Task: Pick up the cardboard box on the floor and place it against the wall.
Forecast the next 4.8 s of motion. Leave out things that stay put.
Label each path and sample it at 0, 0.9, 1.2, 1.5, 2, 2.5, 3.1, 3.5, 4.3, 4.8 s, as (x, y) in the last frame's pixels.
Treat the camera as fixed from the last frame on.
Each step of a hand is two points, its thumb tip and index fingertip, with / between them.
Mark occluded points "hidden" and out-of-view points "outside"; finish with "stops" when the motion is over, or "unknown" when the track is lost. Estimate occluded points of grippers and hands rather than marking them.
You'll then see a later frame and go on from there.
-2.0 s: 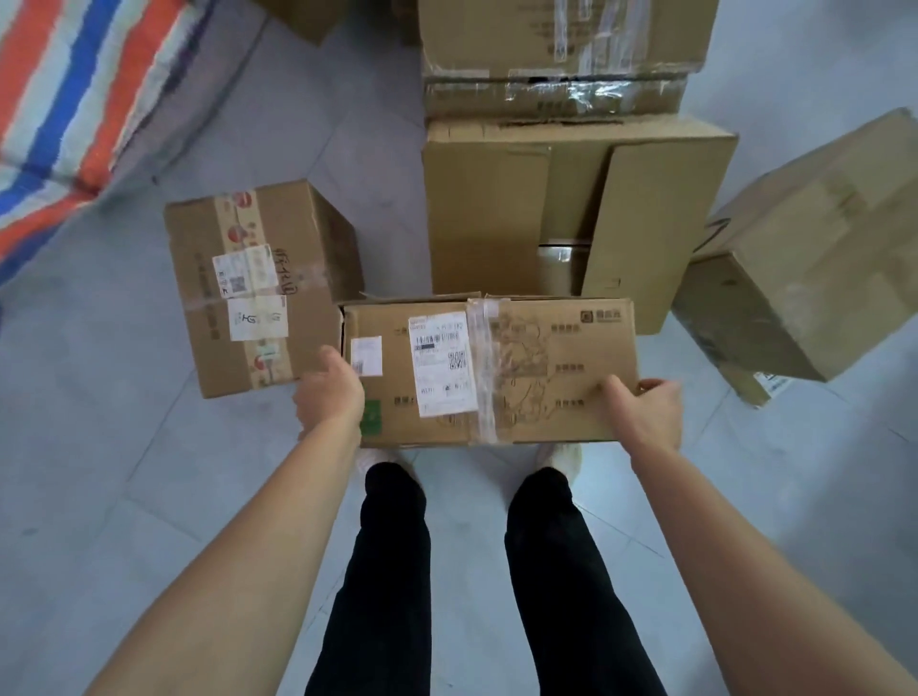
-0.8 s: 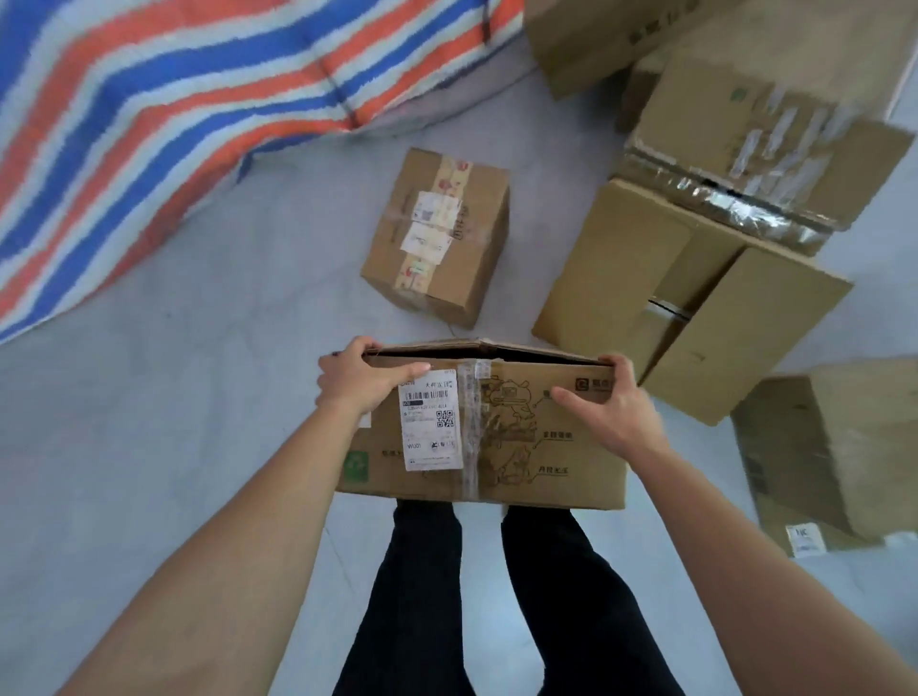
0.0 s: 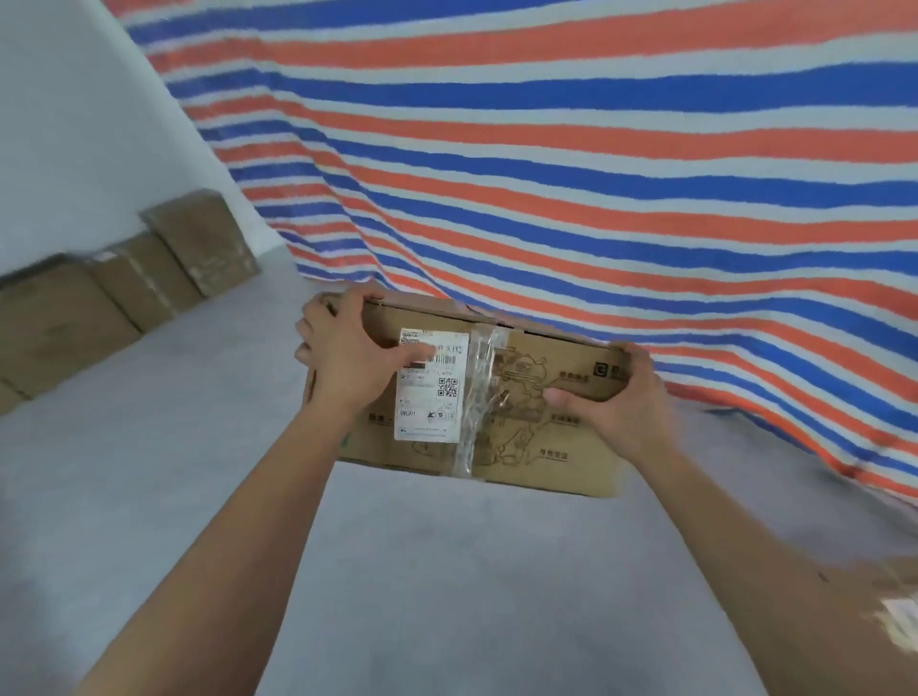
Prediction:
cardboard box with cartoon print and shipping label: (473, 397) outside outside (27, 221) (9, 201) (50, 193) (117, 231) (127, 257) (122, 248) (122, 248)
left hand: (431, 339)/(372, 287) outside outside outside outside (28, 192)/(8, 197) (97, 231)/(80, 241) (114, 267)/(97, 271) (68, 160)/(68, 166) (70, 70)/(64, 82)
right hand: (543, 396)/(608, 344) (46, 253)/(79, 213) (20, 228)/(58, 197) (56, 206)/(90, 187) (31, 190)/(55, 172) (65, 184)/(89, 175) (126, 223)/(137, 218) (145, 251)/(156, 242) (96, 157)/(103, 164) (92, 76)/(111, 92)

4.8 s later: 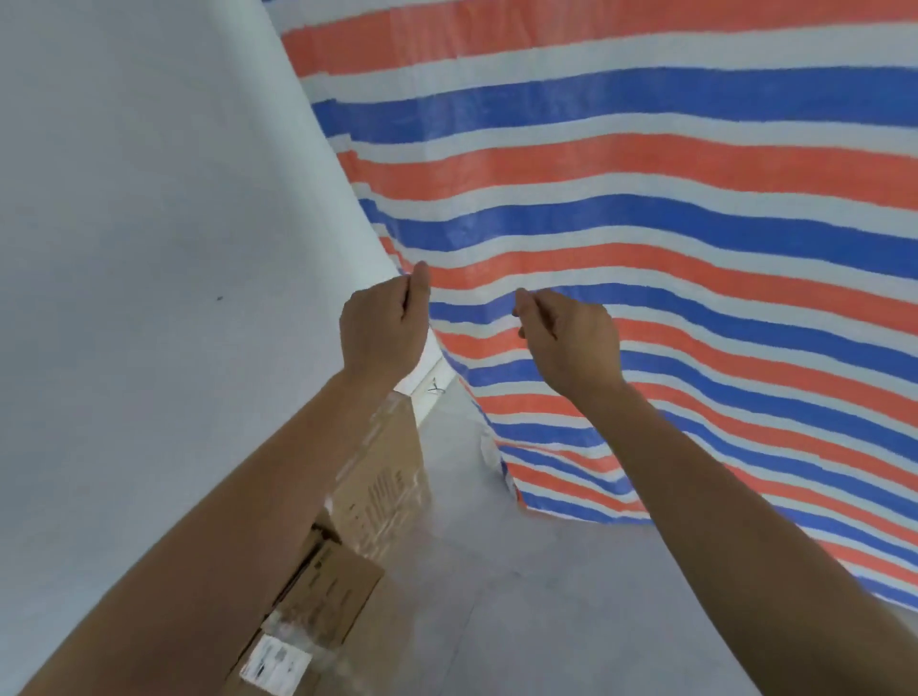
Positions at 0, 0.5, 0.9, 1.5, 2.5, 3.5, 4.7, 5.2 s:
left hand: (420, 270)/(408, 322) outside unknown
right hand: (524, 292)/(528, 327) outside unknown

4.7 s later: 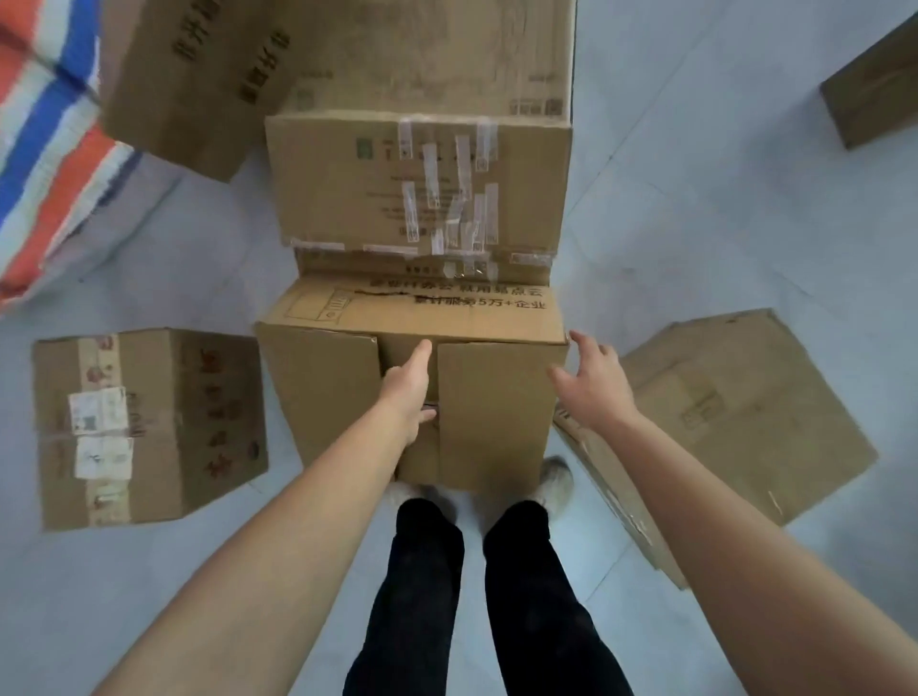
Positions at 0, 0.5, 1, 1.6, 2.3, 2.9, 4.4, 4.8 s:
cardboard box with computer drawing and loose flaps: (416, 380) (407, 395) (379, 417) (332, 528) hidden hidden hidden hidden
left hand: (427, 342)/(412, 372) (436, 355)/(414, 383) (385, 423)/(368, 435) (221, 617)/(268, 621) unknown
right hand: (553, 363)/(574, 329) (527, 352)/(561, 342) (482, 392)/(524, 361) (375, 484)/(446, 415) unknown

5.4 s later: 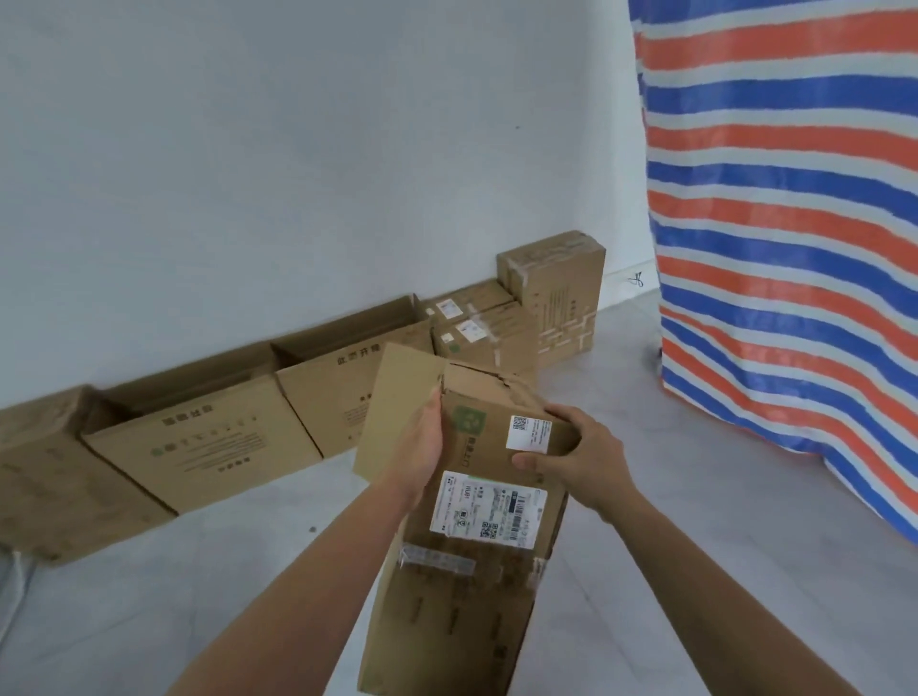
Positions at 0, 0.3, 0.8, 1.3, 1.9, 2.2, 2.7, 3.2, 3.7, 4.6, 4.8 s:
cardboard box with computer drawing and loose flaps: (466, 524) (466, 387) (491, 326) (525, 329) (527, 358) (510, 356) (502, 343) (502, 343) hidden hidden hidden
left hand: (436, 386)/(477, 408) (459, 285)/(463, 315) (500, 281)/(511, 282) (519, 305)/(525, 310) (498, 345)/(492, 357) (480, 349)/(446, 363) (461, 321)/(464, 326) (555, 131)/(546, 145) (790, 45)/(748, 92) unknown
right hand: (515, 463)/(542, 408) (511, 354)/(537, 324) (535, 306)/(561, 305) (549, 316)/(568, 318) (563, 349)/(581, 354) (548, 349)/(564, 353) (526, 322)/(543, 328) (617, 147)/(612, 162) (849, 108)/(832, 148) unknown

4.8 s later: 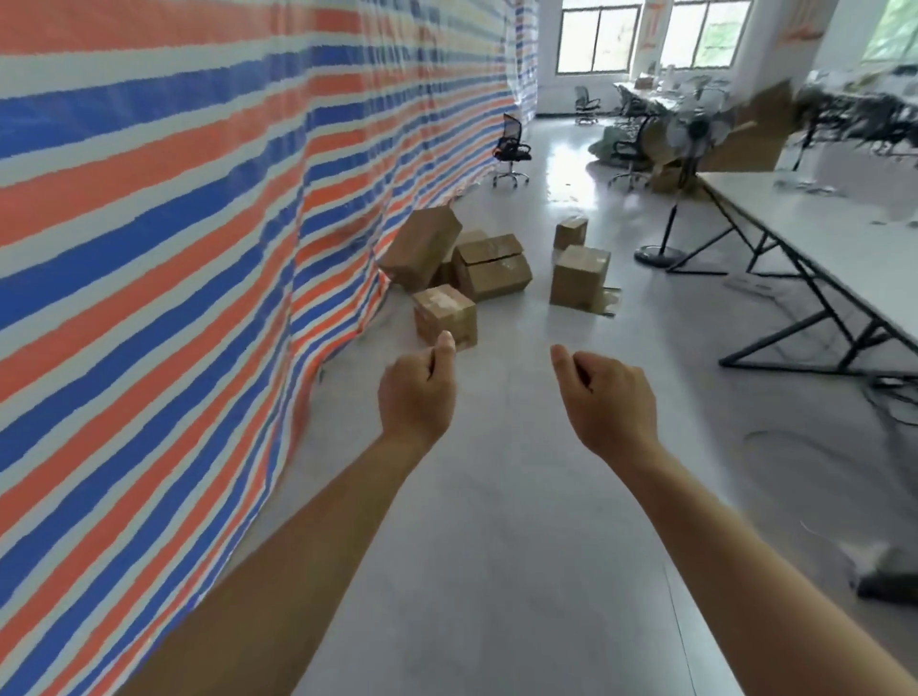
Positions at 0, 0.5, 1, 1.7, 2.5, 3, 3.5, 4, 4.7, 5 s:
cardboard box with recycling symbol and QR codes: (579, 278) (579, 278) (579, 278) (579, 278) (579, 278) (579, 278) (579, 278) (580, 264) (537, 181) (525, 161)
left hand: (447, 334)/(449, 385) (541, 191)/(543, 222) (541, 153)/(538, 172) (570, 141)/(567, 152) (577, 158)/(576, 159) (584, 205)/(584, 209) (570, 256)/(557, 260) (567, 236)/(567, 237) (541, 139)/(533, 146) (536, 124)/(530, 126)
right hand: (563, 349)/(593, 399) (597, 223)/(612, 247) (577, 170)/(585, 188) (597, 158)/(602, 167) (601, 172)/(602, 181) (605, 213)/(606, 217) (592, 266)/(607, 270) (599, 231)/(607, 238) (565, 141)/(571, 147) (553, 121)/(549, 125)

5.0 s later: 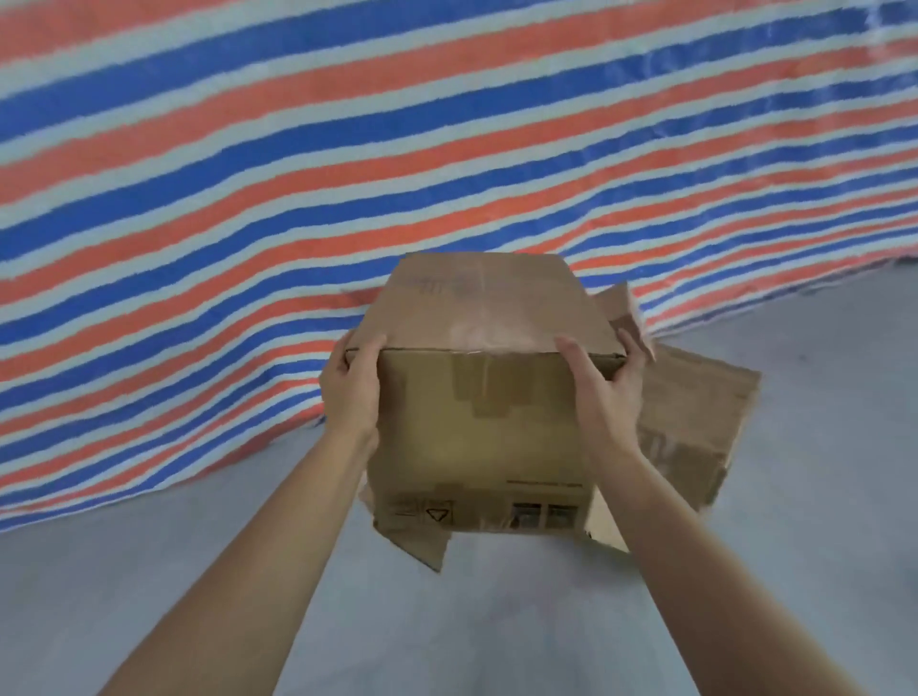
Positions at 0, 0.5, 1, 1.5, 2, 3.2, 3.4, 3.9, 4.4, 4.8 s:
cardboard box with recycling symbol and QR codes: (485, 387) outside outside outside outside outside outside outside outside outside
left hand: (380, 330)/(372, 326) outside outside unknown
right hand: (564, 335)/(621, 325) outside outside outside outside outside outside outside outside outside

